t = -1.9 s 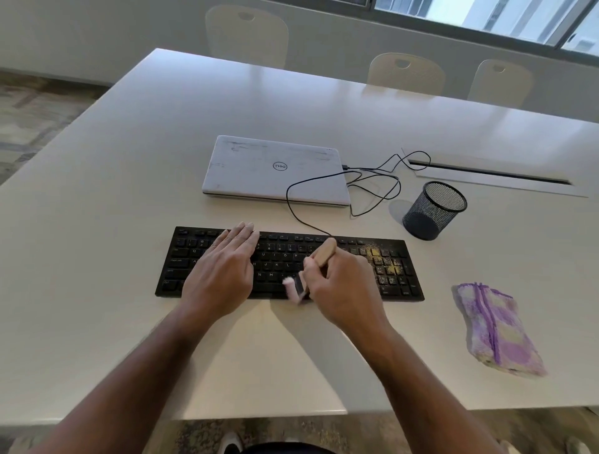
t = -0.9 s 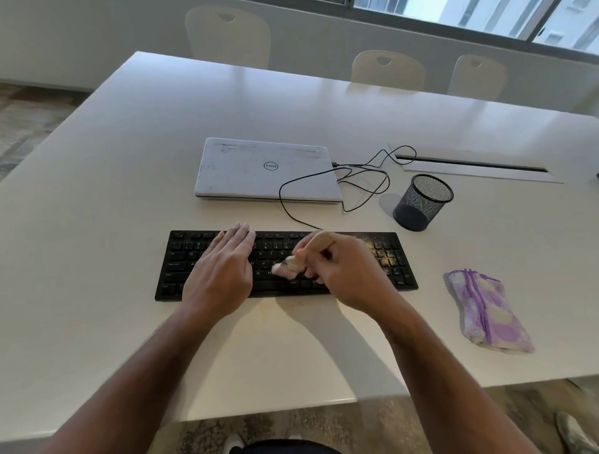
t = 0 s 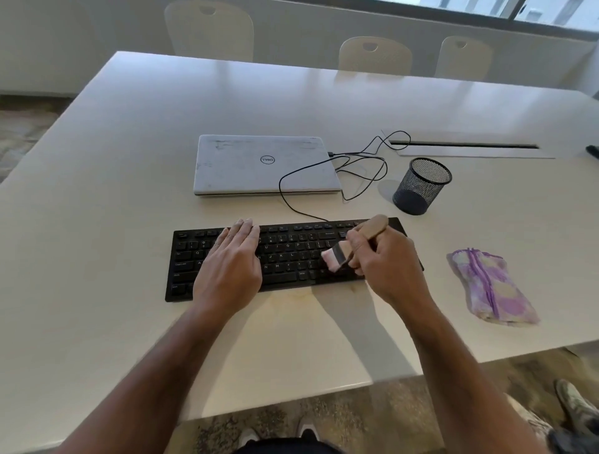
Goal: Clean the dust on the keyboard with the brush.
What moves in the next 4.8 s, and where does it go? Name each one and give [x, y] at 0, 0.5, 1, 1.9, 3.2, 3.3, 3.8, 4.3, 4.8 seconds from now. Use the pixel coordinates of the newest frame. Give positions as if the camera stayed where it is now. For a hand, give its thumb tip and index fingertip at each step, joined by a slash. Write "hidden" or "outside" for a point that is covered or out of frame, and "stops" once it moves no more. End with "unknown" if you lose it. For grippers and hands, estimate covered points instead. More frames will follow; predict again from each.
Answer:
wooden-handled brush with pink bristles: [353, 244] [351, 259] [326, 260] [358, 246] [362, 269] [363, 266] [371, 242] [374, 253] [386, 216]
right hand: [351, 229]/[349, 245] [349, 243]/[360, 266] [322, 251]/[331, 269] [354, 240]/[360, 251] [359, 270]/[358, 275] [360, 267]/[357, 270] [368, 230]/[370, 247] [372, 237]/[376, 257] [383, 206]/[381, 214]

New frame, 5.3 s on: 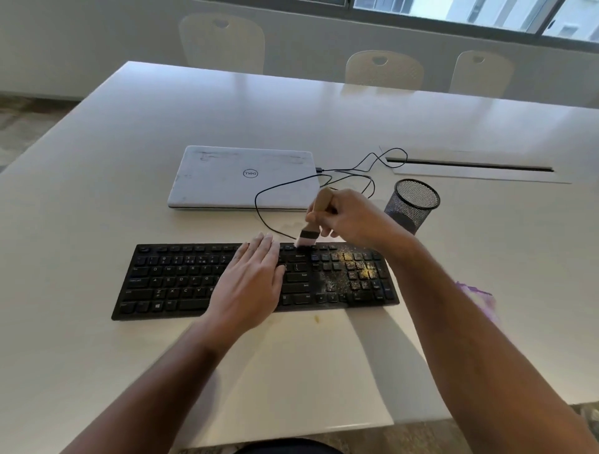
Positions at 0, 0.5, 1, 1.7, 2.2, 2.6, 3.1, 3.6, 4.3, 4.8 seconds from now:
wooden-handled brush with pink bristles: [315, 218] [325, 208] [330, 220] [330, 216] [332, 220] [333, 225] [342, 233] [343, 211] [329, 222] [316, 216]
right hand: [308, 217]/[310, 221] [320, 210]/[324, 215] [328, 222]/[331, 227] [327, 204]/[332, 223] [332, 213]/[338, 231] [332, 217]/[338, 234] [342, 219]/[349, 234] [339, 203]/[344, 219] [321, 221]/[327, 226] [311, 217]/[313, 222]

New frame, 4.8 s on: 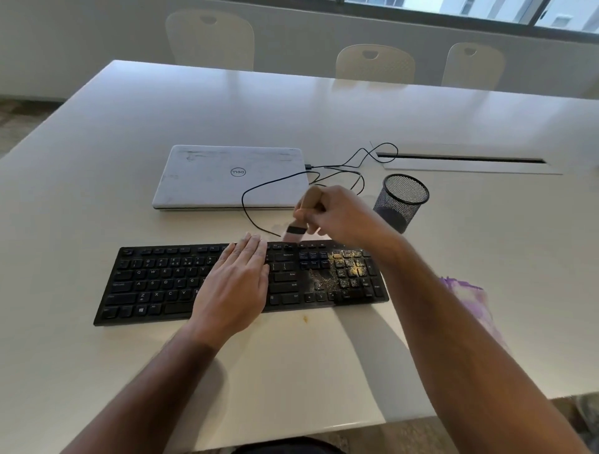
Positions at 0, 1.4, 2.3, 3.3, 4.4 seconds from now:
wooden-handled brush with pink bristles: [302, 214] [351, 220] [321, 249] [305, 221] [344, 223]
right hand: [297, 215]/[299, 220] [345, 216]/[348, 223] [323, 234]/[334, 250] [297, 221]/[299, 226] [341, 212]/[345, 229]

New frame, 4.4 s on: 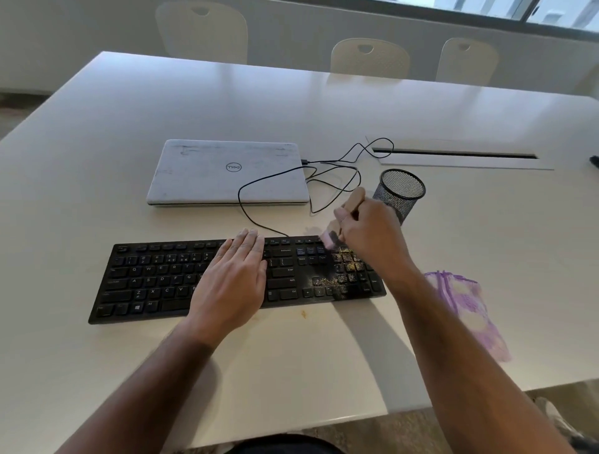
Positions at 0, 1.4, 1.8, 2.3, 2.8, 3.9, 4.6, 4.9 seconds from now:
wooden-handled brush with pink bristles: [343, 218] [335, 217] [320, 241] [334, 214] [340, 220] [341, 241] [365, 210] [349, 218]
right hand: [339, 207]/[343, 225] [326, 213]/[337, 222] [319, 228]/[329, 244] [328, 206]/[332, 221] [336, 211]/[341, 227] [333, 237]/[341, 248] [357, 200]/[361, 216] [343, 214]/[345, 221]

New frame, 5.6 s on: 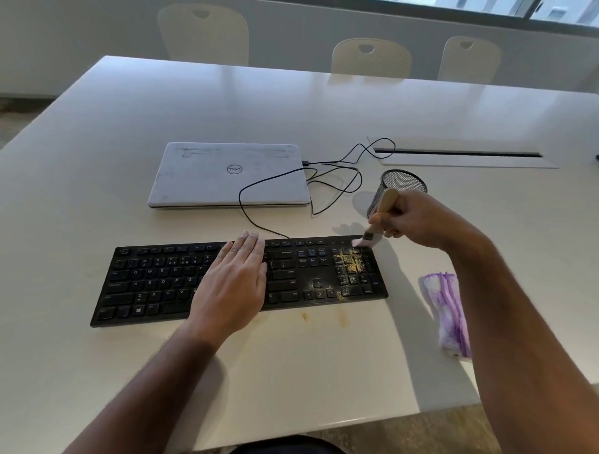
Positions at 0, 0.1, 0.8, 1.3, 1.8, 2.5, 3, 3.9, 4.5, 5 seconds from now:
wooden-handled brush with pink bristles: [377, 220] [386, 218] [353, 218] [393, 233] [396, 238] [376, 222] [369, 231] [367, 234] [357, 224] [346, 238]
right hand: [372, 220]/[376, 226] [380, 217]/[383, 224] [349, 210]/[350, 221] [393, 222]/[397, 237] [395, 226]/[397, 241] [375, 215]/[381, 233] [370, 220]/[376, 234] [367, 224]/[372, 238] [350, 215]/[357, 232] [338, 239]/[347, 247]

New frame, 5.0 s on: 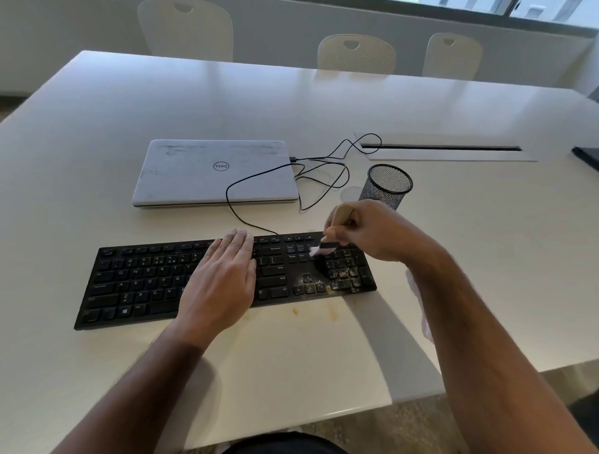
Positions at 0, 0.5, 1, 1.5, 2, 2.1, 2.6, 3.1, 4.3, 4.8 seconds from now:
wooden-handled brush with pink bristles: [334, 232] [339, 218] [370, 211] [374, 212] [347, 220] [374, 213] [347, 237] [353, 227] [360, 230] [351, 212]
right hand: [326, 234]/[336, 241] [335, 222]/[340, 228] [363, 213]/[374, 221] [365, 213]/[372, 220] [343, 221]/[349, 226] [368, 214]/[373, 222] [347, 224]/[357, 238] [351, 216]/[360, 232] [359, 220]/[370, 234] [345, 211]/[348, 223]

